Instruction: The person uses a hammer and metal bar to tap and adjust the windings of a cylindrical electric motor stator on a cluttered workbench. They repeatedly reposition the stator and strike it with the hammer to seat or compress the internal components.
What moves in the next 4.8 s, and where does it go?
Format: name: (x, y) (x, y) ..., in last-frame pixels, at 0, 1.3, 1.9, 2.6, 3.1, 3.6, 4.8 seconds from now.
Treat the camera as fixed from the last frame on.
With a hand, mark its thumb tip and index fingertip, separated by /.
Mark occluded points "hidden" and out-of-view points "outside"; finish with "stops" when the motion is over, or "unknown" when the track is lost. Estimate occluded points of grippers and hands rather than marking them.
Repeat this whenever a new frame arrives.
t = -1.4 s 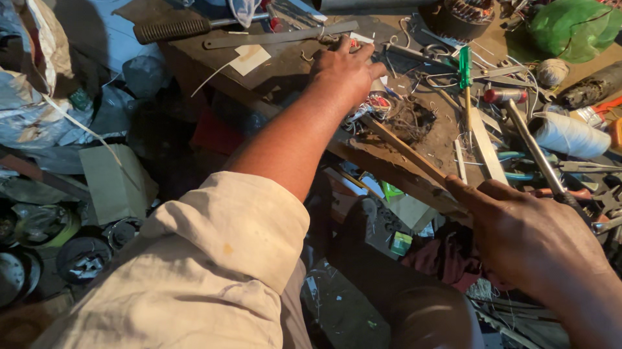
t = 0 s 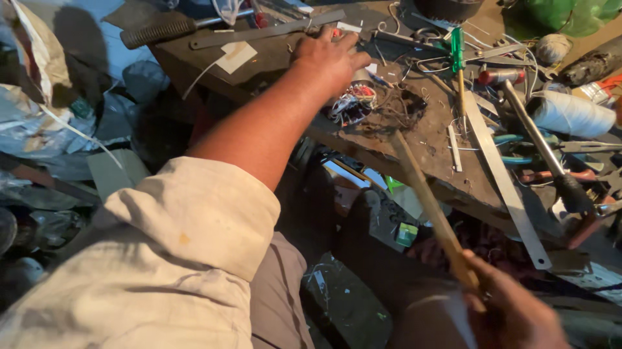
cylindrical motor stator: (348, 80) (336, 88) stops
flat wooden stick: (437, 221) (348, 271) (349, 270) (367, 191) (359, 184) (372, 184) (374, 180)
left hand: (343, 77)/(366, 60) (348, 52)/(323, 52) (352, 53)/(318, 48) (356, 83)/(354, 64) (355, 80)/(354, 60) (355, 82)/(353, 60) (359, 78)/(356, 56)
right hand: (473, 298)/(467, 262) (374, 327)/(366, 291) (378, 330)/(367, 292) (389, 260)/(383, 213) (382, 265)/(373, 214) (394, 262)/(390, 217) (394, 268)/(389, 218)

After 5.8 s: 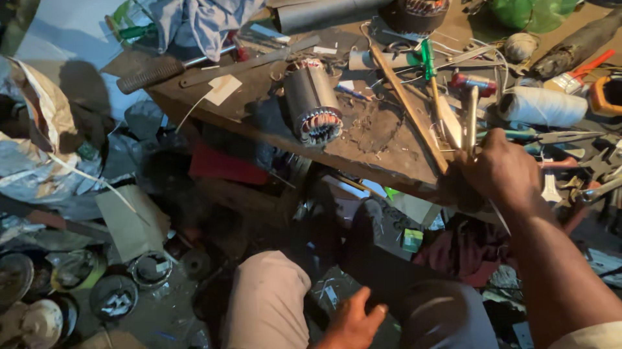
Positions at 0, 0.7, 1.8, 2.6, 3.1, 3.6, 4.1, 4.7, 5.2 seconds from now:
red-headed hammer: (470, 143) (563, 232) (479, 319) (451, 319) (350, 227) (397, 236) (413, 262) (402, 246) (355, 209)
flat steel ruler bar: (478, 170) (478, 170) (339, 240) (336, 197) (337, 200) (348, 231) (346, 220) (340, 205) (341, 208)
left hand: (381, 300)/(369, 295) (472, 243)/(465, 251) (350, 256)/(362, 276) (345, 210)/(354, 231) (339, 211)/(348, 228) (357, 251)/(366, 269) (355, 240)/(367, 258) (341, 218)/(354, 236) (343, 221)/(353, 241)
right hand: (458, 153)/(490, 147) (545, 269)/(548, 259) outside/(483, 324) (447, 348)/(452, 314) (372, 230)/(349, 192) (400, 249)/(396, 210) (416, 274)/(416, 233) (410, 252)/(402, 214) (377, 230)/(347, 187)

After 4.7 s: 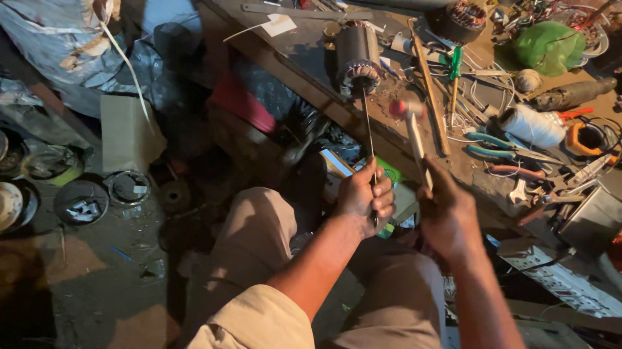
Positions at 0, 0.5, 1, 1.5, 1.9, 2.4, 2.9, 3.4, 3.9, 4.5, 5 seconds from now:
cylindrical motor stator: (358, 57) (358, 57) (358, 57) (358, 57) (358, 57) (358, 57) (358, 57) (358, 57) (386, 58) (396, 70) (397, 66)
red-headed hammer: (425, 174) (403, 136) (444, 158) (444, 165) (439, 160) (385, 138) (413, 161) (419, 175) (429, 206) (415, 219) (413, 210)
flat steel ruler bar: (371, 150) (371, 154) (383, 180) (368, 163) (365, 151) (363, 155) (376, 170) (412, 183) (421, 217) (404, 232) (400, 228)
left hand: (372, 158)/(378, 173) (370, 162)/(375, 177) (389, 199)/(396, 218) (368, 169)/(375, 187) (359, 156)/(367, 174) (361, 159)/(367, 175) (375, 185)/(383, 203) (359, 151)/(339, 125) (373, 95)/(392, 49) (376, 85)/(408, 57) (381, 107)/(389, 72)
right hand: (424, 186)/(430, 154) (408, 161)/(397, 124) (444, 175)/(451, 139) (443, 179)/(448, 145) (438, 174)/(440, 142) (391, 173)/(380, 124) (404, 178)/(404, 141) (403, 182)/(404, 174) (412, 214)/(410, 209) (404, 226)/(401, 223) (400, 220)/(396, 220)

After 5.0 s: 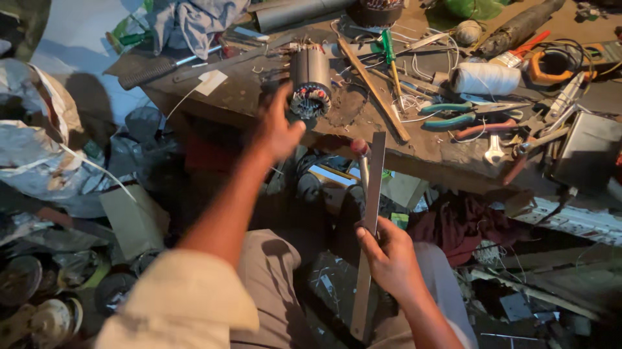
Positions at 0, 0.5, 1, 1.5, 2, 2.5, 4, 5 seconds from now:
red-headed hammer: (369, 213) (363, 223) (365, 229) (364, 176) (329, 181) (375, 196) (351, 178) (371, 199)
flat steel ruler bar: (369, 233) (314, 205) (310, 169) (312, 163) (306, 177) (314, 172) stops
left hand: (303, 126)/(294, 92) (316, 226)/(320, 237) (311, 173)/(313, 185) (310, 165)/(311, 174) (305, 177)/(309, 190) (310, 172)/(313, 186) (314, 177)/(318, 190) (313, 182)/(316, 195)
right hand: (359, 230)/(358, 230) (348, 228)/(362, 199) (350, 237)/(367, 209) (362, 207)/(365, 172) (336, 197)/(330, 162) (375, 208)/(378, 174) (349, 190)/(347, 155) (367, 211)/(370, 174)

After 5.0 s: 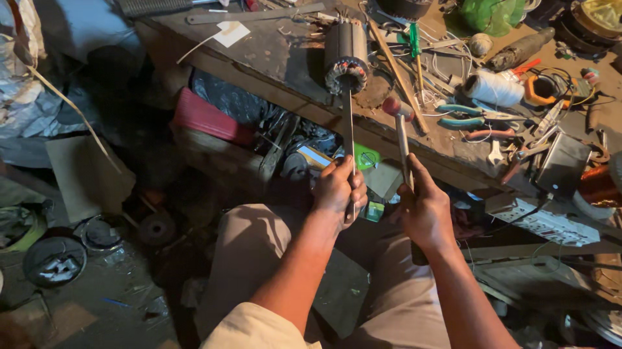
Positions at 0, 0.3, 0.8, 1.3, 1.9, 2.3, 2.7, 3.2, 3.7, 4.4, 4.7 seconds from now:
red-headed hammer: (407, 176) (406, 136) (401, 149) (407, 153) (372, 128) (413, 203) (382, 233) (377, 231) (376, 233) (388, 219) (397, 206)
flat steel ruler bar: (349, 150) (347, 144) (348, 152) (347, 145) (341, 143) (371, 211) (388, 255) (392, 247) (389, 249) (405, 236) (363, 210)
left hand: (348, 156)/(350, 169) (342, 152)/(344, 161) (349, 159)/(350, 168) (343, 147)/(347, 157) (337, 153)/(341, 166) (367, 224)/(368, 242) (361, 142)/(347, 106) (349, 79)/(356, 42) (349, 83)/(364, 57) (372, 240)/(357, 236) (363, 250)/(361, 250)
right hand: (402, 187)/(410, 155) (395, 165)/(402, 130) (399, 163)/(403, 129) (405, 163)/(409, 130) (380, 161)/(367, 121) (401, 208)/(402, 189) (382, 238)/(370, 242) (377, 241)/(365, 246) (376, 248)/(372, 257) (391, 226)/(376, 232) (401, 203)/(399, 188)

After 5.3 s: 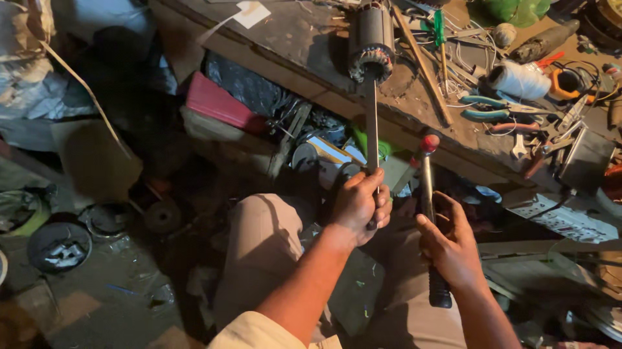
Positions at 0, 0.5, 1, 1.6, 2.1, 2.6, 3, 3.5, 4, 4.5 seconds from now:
red-headed hammer: (431, 215) (425, 210) (412, 133) (423, 126) (429, 188) (439, 169) (423, 129) (403, 138) (406, 227) (395, 223)
flat steel ruler bar: (372, 150) (372, 135) (367, 143) (368, 119) (376, 146) (371, 138) (369, 138) (362, 125) (423, 242) (410, 239)
left hand: (378, 170)/(377, 183) (377, 149)/(378, 162) (370, 149)/(369, 160) (366, 124)/(365, 144) (380, 166)/(379, 178) (374, 151)/(373, 164) (367, 153)/(366, 167) (362, 132)/(357, 158) (395, 241)/(382, 232) (367, 62)/(398, 30)
right hand: (419, 219)/(431, 194) (417, 214)/(426, 188) (413, 162)/(407, 120) (411, 161)/(406, 122) (426, 200)/(433, 166) (435, 187)/(442, 151) (412, 164)/(416, 126) (403, 171)/(402, 135) (409, 228)/(392, 229) (396, 231)/(381, 234)

